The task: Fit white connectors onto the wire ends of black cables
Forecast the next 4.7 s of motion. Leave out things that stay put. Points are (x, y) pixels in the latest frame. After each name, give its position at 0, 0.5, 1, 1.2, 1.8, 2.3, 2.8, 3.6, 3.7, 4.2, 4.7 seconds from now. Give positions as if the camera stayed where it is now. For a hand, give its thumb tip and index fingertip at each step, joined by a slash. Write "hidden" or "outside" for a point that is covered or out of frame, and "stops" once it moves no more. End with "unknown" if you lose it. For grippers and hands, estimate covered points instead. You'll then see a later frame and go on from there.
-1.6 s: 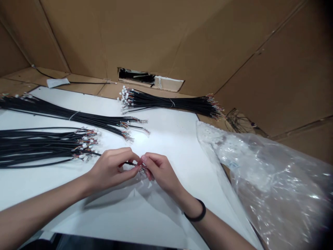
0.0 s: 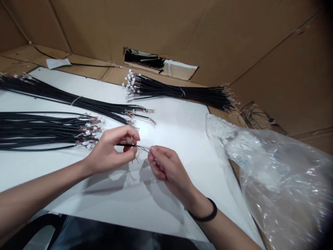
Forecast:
small white connector: hidden hidden hidden hidden hidden hidden hidden (162, 150) (161, 148) (160, 149) (152, 153)
left hand: (134, 147)/(137, 144) (137, 150)/(139, 148) (136, 152)/(140, 152) (136, 152)/(141, 155) (131, 151)/(144, 153) (138, 153)/(146, 155) (142, 156)/(142, 158) (142, 153)/(145, 156) (142, 153)/(146, 157) (144, 159)/(143, 161) (144, 159)/(144, 161)
right hand: (150, 146)/(151, 161) (138, 157)/(137, 160) (141, 156)/(145, 161) (142, 156)/(147, 162) (147, 147)/(150, 159) (147, 147)/(149, 158) (146, 150)/(144, 158) (161, 139)/(162, 150) (161, 142)/(158, 147) (158, 149)/(158, 149) (152, 150)/(149, 151)

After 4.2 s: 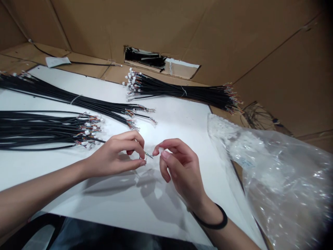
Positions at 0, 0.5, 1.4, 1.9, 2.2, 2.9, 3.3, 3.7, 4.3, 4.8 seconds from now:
small white connector: (161, 150) (152, 154) (147, 157) (147, 158) (147, 158) (146, 156) (145, 156) (144, 156) (141, 157) (141, 156)
left hand: (144, 160)/(144, 162) (144, 160)/(144, 163) (144, 159)/(141, 163) (145, 160)/(140, 163) (145, 160)/(140, 163) (144, 158)/(141, 161) (143, 157)/(138, 162) (140, 157)/(134, 163) stops
right hand: (159, 150)/(159, 150) (152, 151)/(149, 152) (146, 159)/(145, 155) (144, 163)/(147, 158) (144, 159)/(146, 158) (145, 158)/(146, 155) (147, 158)/(144, 156) (145, 157)/(144, 157) (144, 160)/(142, 159) (144, 159)/(141, 159)

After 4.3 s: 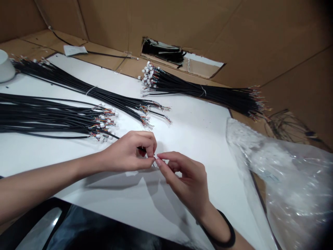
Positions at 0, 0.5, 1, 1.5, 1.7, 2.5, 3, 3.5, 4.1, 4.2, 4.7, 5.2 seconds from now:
black cable with colored wire ends: (116, 138) (116, 137) (111, 136) (107, 135) (108, 135) (114, 136) (114, 136) (113, 138) (112, 138) (112, 138) (112, 139) (115, 138)
small white connector: (156, 157) (156, 156) (160, 155) (163, 152) (163, 152) (164, 158) (164, 157) (165, 157) (163, 157) (162, 158) (163, 159) (163, 163)
left hand: (155, 158)/(149, 164) (155, 157)/(150, 163) (154, 153)/(152, 156) (158, 147)/(158, 145) (155, 146)/(160, 151) (160, 160)/(161, 163) (160, 160)/(161, 160) (159, 160)/(164, 157) (161, 159)/(159, 154) (161, 160)/(159, 154) (162, 165)/(159, 149) (155, 163)/(159, 167)
right hand: (159, 160)/(157, 159) (159, 160)/(156, 160) (166, 158)/(164, 149) (165, 161)/(161, 160) (163, 161)/(160, 161) (166, 155)/(164, 159) (164, 155)/(165, 161) (167, 152)/(165, 158) (162, 153)/(160, 157) (160, 155)/(160, 160) (162, 157)/(165, 159) (163, 162)/(164, 160)

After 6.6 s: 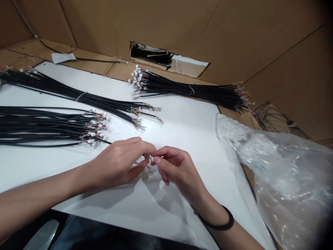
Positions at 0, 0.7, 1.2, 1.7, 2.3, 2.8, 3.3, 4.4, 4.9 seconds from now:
small white connector: (152, 159) (149, 157) (149, 156) (150, 155) (159, 150) (160, 150) (159, 150) (159, 151) (158, 154)
left hand: (146, 159)/(154, 157) (144, 157)/(151, 155) (144, 156)/(149, 155) (144, 157)/(149, 154) (143, 151)/(150, 141) (143, 151)/(149, 142) (142, 153)/(150, 141) (145, 155)/(151, 154) (145, 156)/(148, 155)
right hand: (152, 157)/(151, 159) (148, 157)/(148, 156) (150, 158)/(149, 158) (150, 156)/(150, 156) (160, 149)/(159, 148) (160, 150)/(159, 149) (160, 151)/(159, 150) (160, 148)/(158, 150) (158, 165)/(157, 147)

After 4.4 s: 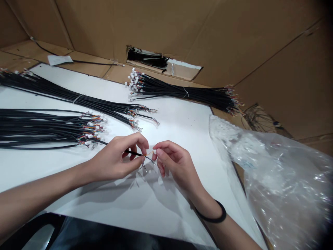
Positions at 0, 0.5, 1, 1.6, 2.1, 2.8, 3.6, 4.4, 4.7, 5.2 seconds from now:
small white connector: (155, 151) (154, 154) (154, 152) (153, 152) (153, 153) (152, 157) (150, 159) (152, 159) (149, 160) (148, 159)
left hand: (141, 155)/(147, 155) (141, 156)/(144, 156) (143, 153)/(146, 156) (142, 152)/(150, 159) (142, 155)/(149, 158) (146, 161)/(146, 165) (146, 162)/(148, 164) (146, 160)/(146, 164) (144, 159)/(143, 164) (142, 158)/(141, 164)
right hand: (155, 148)/(154, 150) (154, 165)/(153, 147) (152, 162)/(152, 150) (154, 158)/(155, 147) (153, 161)/(155, 149) (152, 158)/(153, 161) (151, 159)/(150, 167) (151, 155)/(155, 164) (150, 157)/(151, 165) (147, 156)/(150, 165)

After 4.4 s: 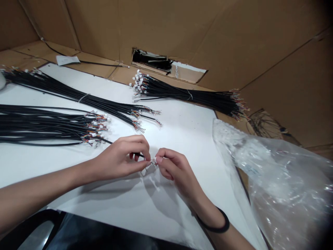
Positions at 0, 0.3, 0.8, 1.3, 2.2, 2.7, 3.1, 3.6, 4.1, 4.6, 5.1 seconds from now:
black cable with colored wire ends: (108, 142) (108, 141) (108, 141) (106, 141) (107, 142) (108, 142) (109, 142) (109, 141) (108, 141) (103, 138) (101, 138)
small white connector: (155, 160) (152, 161) (150, 160) (149, 160) (148, 159) (148, 160) (148, 160) (149, 158) (149, 159) (151, 156) (150, 156)
left hand: (149, 161)/(148, 165) (147, 160)/(145, 165) (145, 159)/(143, 165) (143, 159)/(142, 164) (144, 159)/(143, 163) (145, 161)/(144, 165) (145, 160)/(144, 164) (147, 157)/(145, 162) (147, 158)/(145, 163) (139, 149)/(145, 150) (141, 148)/(144, 151)
right hand: (154, 156)/(157, 165) (153, 158)/(154, 167) (150, 156)/(153, 166) (148, 158)/(152, 166) (147, 159)/(150, 166) (149, 161)/(150, 168) (148, 161)/(149, 168) (147, 157)/(149, 163) (146, 160)/(150, 166) (149, 163)/(151, 159) (149, 160)/(150, 161)

